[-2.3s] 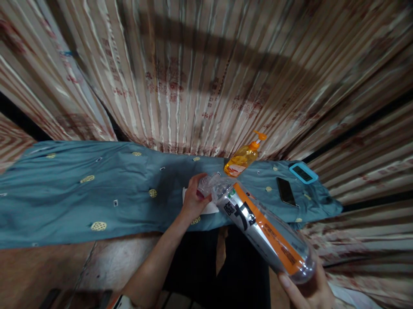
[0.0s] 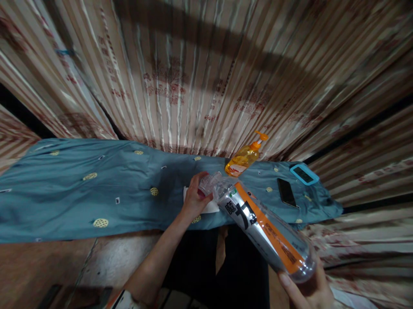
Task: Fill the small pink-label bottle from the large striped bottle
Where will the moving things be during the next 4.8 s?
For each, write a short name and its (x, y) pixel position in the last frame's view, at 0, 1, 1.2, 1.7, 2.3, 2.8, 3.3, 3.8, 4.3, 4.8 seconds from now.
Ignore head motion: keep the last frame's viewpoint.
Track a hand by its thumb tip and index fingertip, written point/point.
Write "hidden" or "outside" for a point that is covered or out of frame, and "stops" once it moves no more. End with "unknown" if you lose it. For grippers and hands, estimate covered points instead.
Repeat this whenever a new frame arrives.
left hand: (210, 194)/(207, 175) (213, 203)/(197, 175) stops

